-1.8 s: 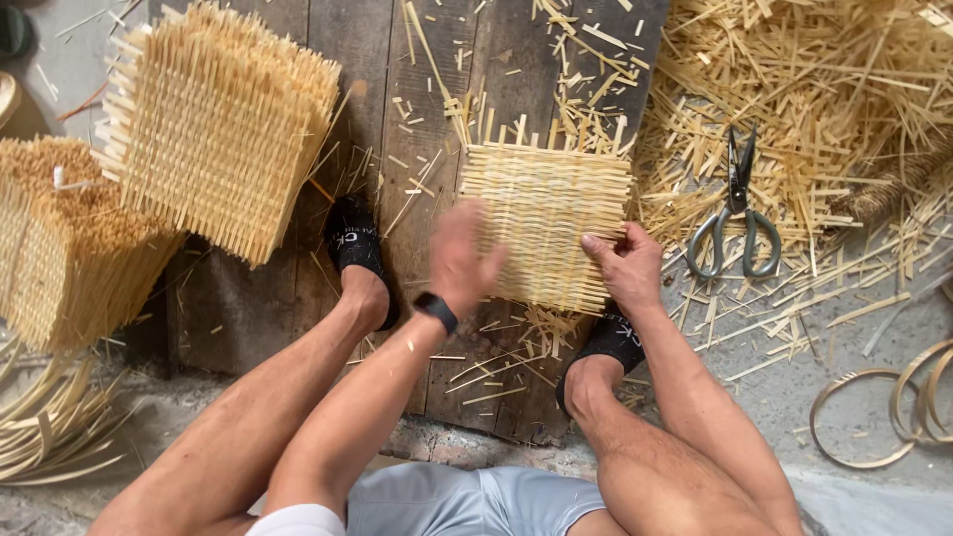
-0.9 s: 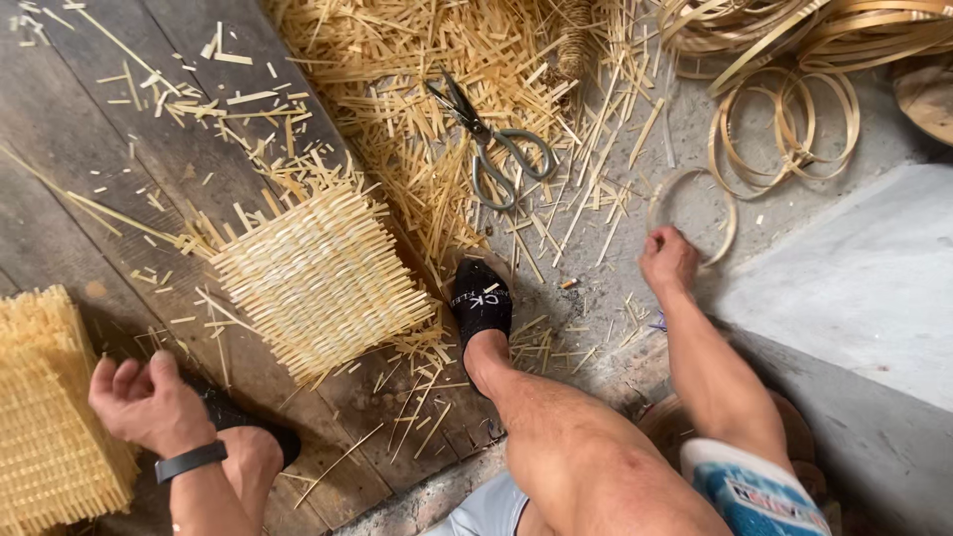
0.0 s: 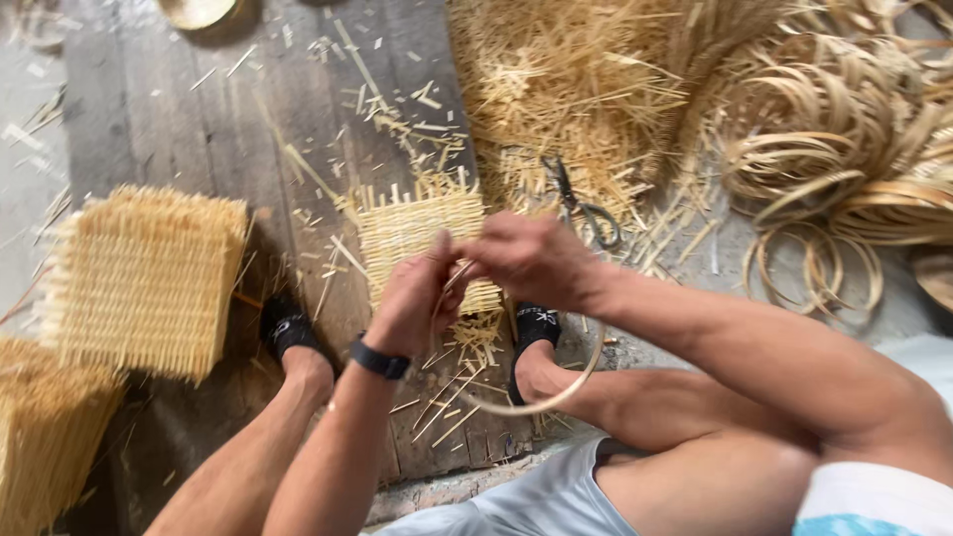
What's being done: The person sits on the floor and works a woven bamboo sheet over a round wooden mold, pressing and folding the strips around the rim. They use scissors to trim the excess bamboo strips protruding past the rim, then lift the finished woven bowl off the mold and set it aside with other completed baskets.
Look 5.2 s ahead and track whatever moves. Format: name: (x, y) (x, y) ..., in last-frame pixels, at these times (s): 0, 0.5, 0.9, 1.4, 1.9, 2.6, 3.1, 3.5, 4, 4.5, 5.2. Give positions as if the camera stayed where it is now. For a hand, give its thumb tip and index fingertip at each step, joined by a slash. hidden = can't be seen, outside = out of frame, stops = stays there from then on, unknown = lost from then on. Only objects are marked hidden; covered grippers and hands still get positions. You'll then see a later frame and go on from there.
bamboo rim ring: (521, 335) (508, 345) (446, 262) (431, 276) (413, 248) (429, 257) (430, 261) (432, 259) (430, 249) stops
left hand: (433, 230)/(470, 265) (413, 234)/(439, 276) (357, 213)/(378, 232) (381, 231)/(376, 256) (350, 227)/(359, 241) (387, 267)/(379, 263) (386, 271)/(379, 264) (389, 271)/(386, 266) (419, 218)/(415, 206) (418, 218)/(419, 218) (433, 233)/(418, 215)
right hand: (464, 278)/(458, 256) (444, 277)/(448, 270) (514, 188)/(505, 220) (487, 200)/(482, 233) (474, 230)/(473, 228) (480, 247)/(479, 235) (481, 247)/(480, 238) (484, 249)/(486, 240) (425, 323)/(411, 257) (420, 285)/(410, 248) (548, 180)/(566, 193)

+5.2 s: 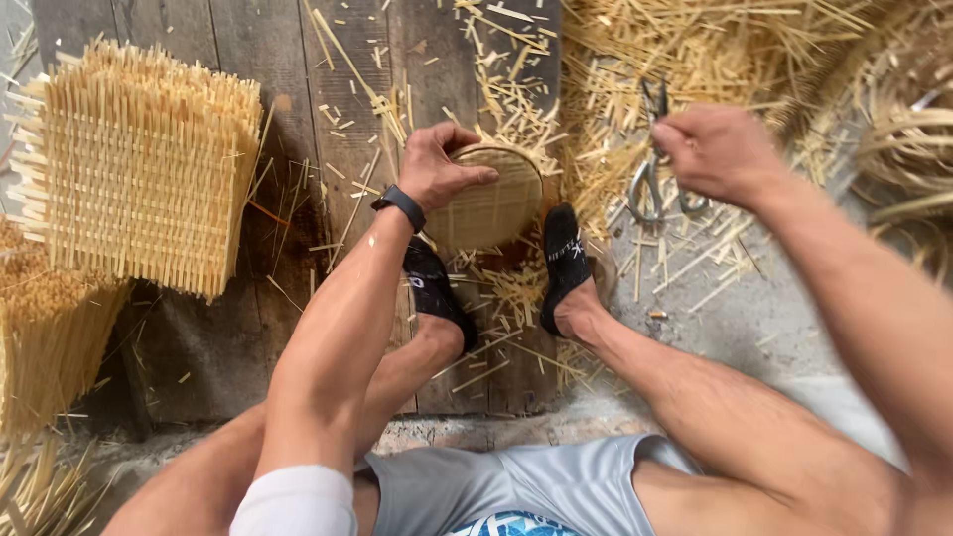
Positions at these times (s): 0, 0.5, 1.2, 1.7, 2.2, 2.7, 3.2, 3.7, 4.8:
woven bamboo sheet: (485, 203) (487, 139) (485, 147) (485, 145) (492, 150) (465, 169) (468, 177) (473, 182) (469, 173)
round wooden mold: hidden (487, 195) (488, 204) (486, 203) (495, 206) (497, 212) (504, 218) (505, 229) (494, 223)
large metal scissors: (658, 152) (660, 145) (620, 206) (593, 215) (581, 199) (579, 187) (586, 213) (565, 195) (564, 192)
left hand: (491, 171)/(475, 141) (496, 239)/(499, 218) (489, 254)/(533, 200) (510, 238)/(490, 173) (506, 249)/(515, 185) (497, 258)/(518, 197) (518, 261)/(510, 188) (508, 267)/(522, 202) (514, 253)/(496, 187)
right hand: (659, 130)/(673, 151) (646, 200)/(676, 173) (597, 236)/(609, 239) (573, 240)/(601, 251) (586, 220)/(614, 207) (587, 218)/(616, 193) (599, 238)/(629, 224) (594, 211)/(612, 201) (590, 191)/(606, 195)

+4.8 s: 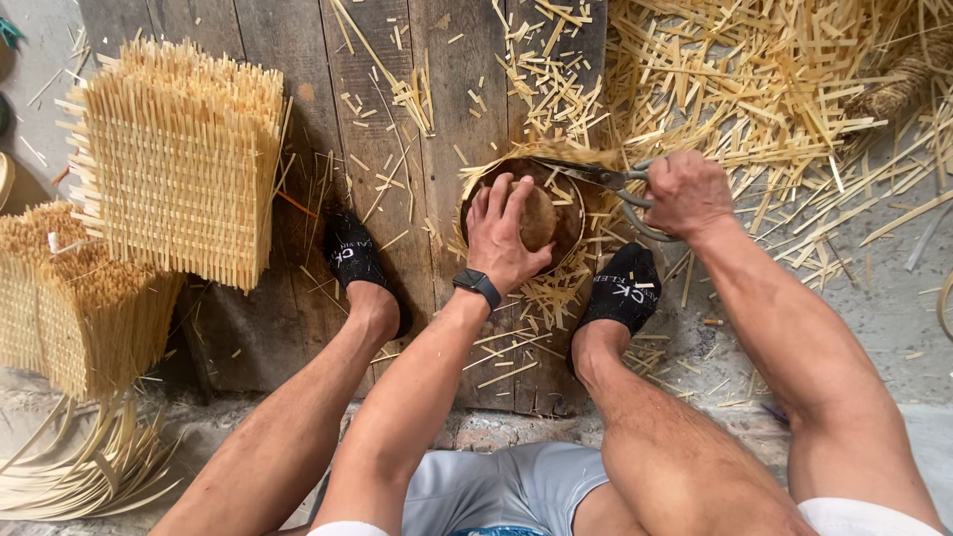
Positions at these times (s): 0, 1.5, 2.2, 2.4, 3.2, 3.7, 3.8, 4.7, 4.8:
woven bamboo sheet: (499, 162) (504, 166) (497, 171) (495, 173) (504, 175) (501, 176) (497, 183) (512, 185) (510, 186)
round wooden mold: (526, 217) (531, 222) (527, 225) (526, 226) (526, 230) (526, 229) (529, 234) (534, 239) (532, 244)
large metal scissors: (610, 180) (596, 178) (615, 187) (614, 186) (630, 166) (625, 176) (610, 182) (616, 203) (601, 203)
left hand: (548, 250)/(529, 179) (552, 260)/(548, 184) (535, 276)/(559, 207) (533, 276)/(558, 208) (511, 284)/(563, 234) (551, 281)/(552, 207) (555, 285)/(565, 221) (553, 217)/(526, 218) (554, 224)/(521, 220)
right hand: (644, 177)/(664, 183) (639, 184)/(658, 178) (658, 195)/(672, 191) (627, 207)/(660, 186) (636, 196)/(672, 177) (640, 203)/(668, 185) (633, 210)/(669, 181) (642, 223)/(669, 202) (639, 208)/(656, 203)

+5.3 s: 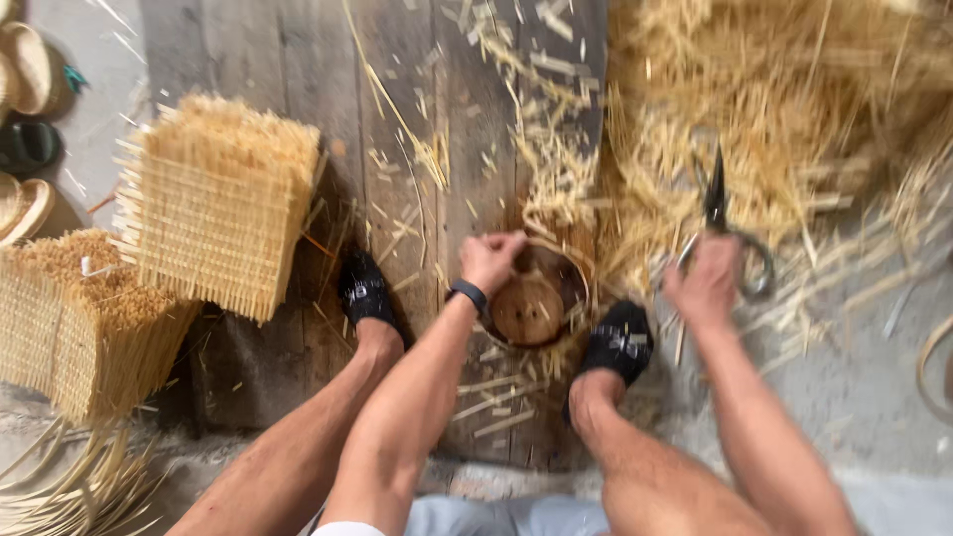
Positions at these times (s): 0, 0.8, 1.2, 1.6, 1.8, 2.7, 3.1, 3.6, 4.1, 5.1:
woven bamboo sheet: (566, 250) hidden hidden hidden (511, 194) (478, 148) outside stops
round wooden mold: (532, 295) (548, 284) (547, 260) (544, 248) (534, 239) (618, 269) (565, 250) (521, 228) (521, 228) hidden
woven bamboo sheet: hidden (210, 201) (210, 201) (210, 201) (210, 201) (210, 201) (210, 201) (204, 190) (261, 148) (506, 263)
left hand: (524, 233)/(515, 238) (501, 268)/(494, 266) (495, 246)/(497, 251) (512, 273)/(514, 271) (491, 267)/(491, 254) (442, 176)/(439, 183) (525, 229)/(536, 238) (286, 229)/(222, 186) (337, 232)/(324, 194) (451, 275)/(443, 267)
right hand: (665, 259)/(690, 237) (595, 273)/(599, 272) (598, 249)/(591, 248) (588, 263)/(585, 270) (585, 253)/(595, 245) (632, 294)/(622, 263) (600, 261)/(566, 251) (571, 273)/(569, 281) (601, 251)/(589, 252) (557, 268)/(570, 270)

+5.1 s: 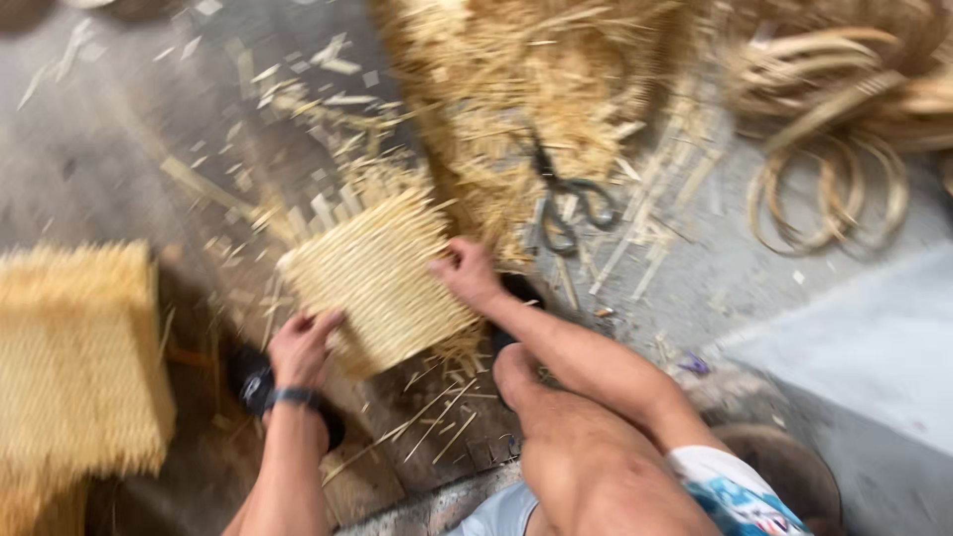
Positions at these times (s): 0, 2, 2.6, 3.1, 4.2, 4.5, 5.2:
woven bamboo sheet: (380, 280) (380, 301) stops
bundle of bamboo rings: (834, 82) (834, 82) (834, 82) (884, 73) (865, 86) (857, 77) (861, 86)
white plastic tie strip: hidden (774, 166) (756, 148) (751, 139) (670, 154) (658, 159) (792, 109)
left hand: (339, 314)/(330, 310) (189, 401)/(178, 391) (685, 233)/(709, 173) (730, 154)/(724, 156) (673, 170)/(668, 174) (662, 173)/(655, 176) (764, 136)/(757, 151)
right hand: (428, 263)/(443, 259) (743, 209)/(741, 218) (746, 195)/(734, 207) outside outside outside outside

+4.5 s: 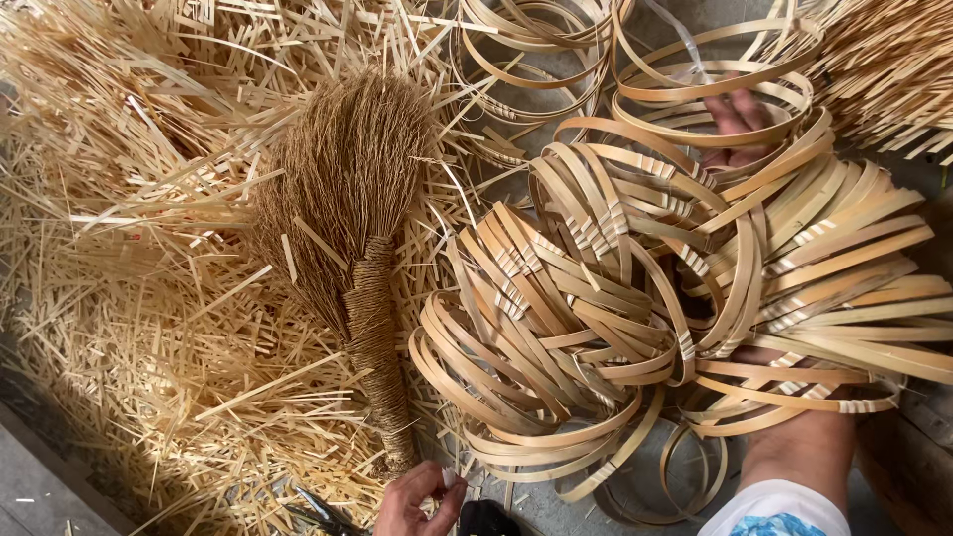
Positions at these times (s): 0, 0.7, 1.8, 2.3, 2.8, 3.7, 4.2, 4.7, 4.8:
bundle of bamboo rings: (670, 283) (678, 297) outside outside outside outside outside outside outside
white plastic tie strip: (448, 475) (497, 533) outside outside stops
left hand: (459, 488)/(455, 488) outside outside outside outside outside outside outside outside
right hand: (770, 70)/(755, 49) (844, 291)/(826, 273) outside outside outside outside outside outside outside

